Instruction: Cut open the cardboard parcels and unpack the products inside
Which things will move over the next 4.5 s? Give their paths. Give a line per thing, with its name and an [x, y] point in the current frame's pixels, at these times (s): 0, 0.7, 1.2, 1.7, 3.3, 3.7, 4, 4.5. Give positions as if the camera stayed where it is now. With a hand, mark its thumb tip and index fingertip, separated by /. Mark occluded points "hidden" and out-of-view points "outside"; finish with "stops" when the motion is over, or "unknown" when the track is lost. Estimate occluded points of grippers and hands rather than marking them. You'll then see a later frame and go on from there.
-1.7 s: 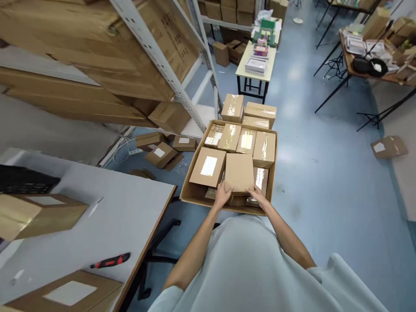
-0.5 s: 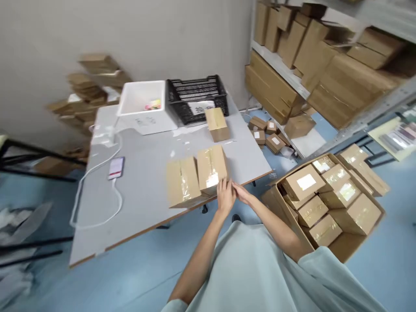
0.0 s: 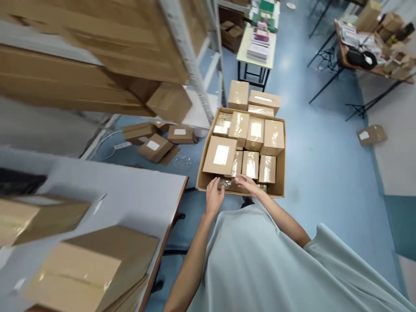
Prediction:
long cardboard parcel with white labels: [220, 156] [224, 156] [214, 165] [102, 236] [127, 218] stops
large taped cardboard parcel: [274, 137] [274, 137] [274, 137] [274, 137] [273, 134] [276, 148] [247, 168] hidden
right hand: [234, 178]/[235, 176] [230, 171]/[232, 168] [234, 182]/[231, 176] [140, 222]/[144, 229] unknown

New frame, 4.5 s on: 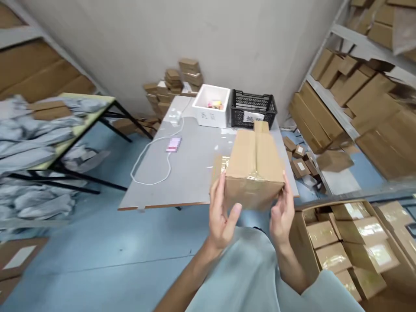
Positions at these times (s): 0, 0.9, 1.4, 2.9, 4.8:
taped cardboard parcel: [253, 172] [253, 172] [253, 172] [253, 172] [232, 130]
long cardboard parcel with white labels: [278, 177] [278, 177] [278, 177] [278, 177] [253, 154]
large taped cardboard parcel: [254, 169] [191, 174] [187, 135] stops
left hand: [238, 204]/[224, 176] [158, 170]/[164, 168] [175, 191]/[173, 187] unknown
right hand: [274, 208]/[287, 175] [185, 185]/[201, 166] [199, 188]/[216, 179] [229, 170]/[231, 172] [247, 160]/[259, 156]

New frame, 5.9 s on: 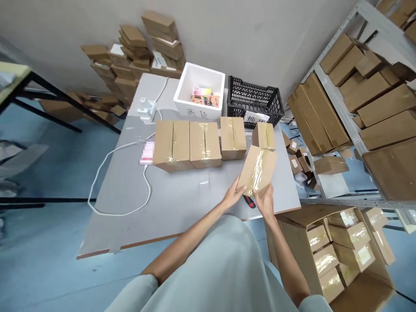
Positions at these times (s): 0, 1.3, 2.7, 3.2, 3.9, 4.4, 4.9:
long cardboard parcel with white labels: [257, 172] [195, 199] [197, 208] [200, 206] [207, 201] stops
left hand: [247, 184]/[243, 172] [178, 215]/[176, 201] [160, 211]/[174, 209] [169, 216]/[179, 211] [187, 223]/[188, 215] [182, 216]/[182, 209] [185, 224]/[185, 221]
right hand: [254, 188]/[267, 180] [229, 201]/[228, 197] [233, 202]/[233, 198] [238, 203]/[239, 199] [231, 210]/[230, 207] [234, 201]/[231, 202] [236, 216]/[231, 213]

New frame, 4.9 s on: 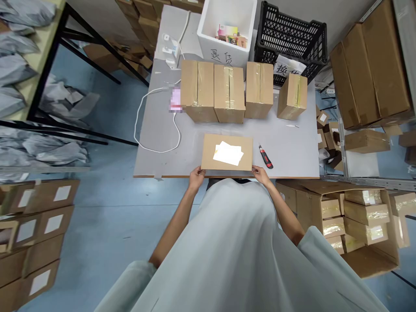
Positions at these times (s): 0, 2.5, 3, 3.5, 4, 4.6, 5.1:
long cardboard parcel with white labels: [228, 153] [228, 151] [230, 147] [230, 152] [239, 152] [229, 149] [231, 151]
left hand: [207, 168]/[207, 167] [207, 166]/[205, 163] [208, 163]/[207, 162] [205, 151]/[205, 152] [210, 150]/[212, 158] [207, 147]/[206, 150] [201, 146]/[205, 151]
right hand: [252, 171]/[247, 168] [252, 166]/[250, 162] [251, 161]/[252, 160] [252, 147]/[255, 159] [266, 147]/[265, 154] [246, 153]/[246, 144] [250, 155]/[248, 150]

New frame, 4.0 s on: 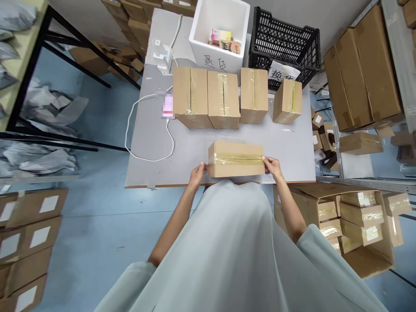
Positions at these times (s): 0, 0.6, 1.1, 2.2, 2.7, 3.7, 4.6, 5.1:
long cardboard parcel with white labels: [236, 159] [225, 158] [227, 159] [221, 161] [229, 160] [225, 156] [222, 160] [210, 165]
left hand: [205, 158]/[208, 166] [202, 156]/[202, 159] [196, 155]/[200, 159] [199, 162]/[197, 160] [200, 158]/[205, 165] [202, 157]/[204, 157] [200, 162]/[200, 162] [173, 127]/[166, 121]
right hand: [262, 154]/[262, 161] [242, 162]/[242, 153] [247, 163]/[244, 158] [244, 162]/[245, 154] [247, 165]/[247, 156] [243, 160]/[241, 152] unknown

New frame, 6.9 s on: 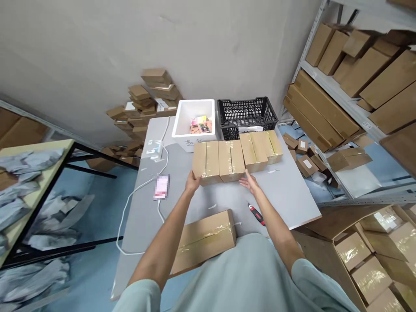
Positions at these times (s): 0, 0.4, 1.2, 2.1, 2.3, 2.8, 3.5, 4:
long cardboard parcel with white labels: [203, 241] [203, 241] [203, 238] [202, 238] [203, 236] [202, 235] [210, 233] [201, 241]
red and black utility knife: [257, 215] [257, 215] [223, 207] [169, 255] [166, 256] [217, 233] [265, 211] [234, 227]
left hand: [205, 174]/[198, 168] [198, 189]/[194, 181] [184, 259]/[191, 230] [183, 260]/[192, 229] [184, 259]/[192, 228] [183, 256]/[190, 227] [191, 248]/[193, 226] [176, 252]/[171, 235]
right hand: [248, 167]/[248, 172] [242, 177]/[244, 176] [229, 206]/[234, 204] [184, 251]/[195, 242] [186, 249]/[191, 244] unknown

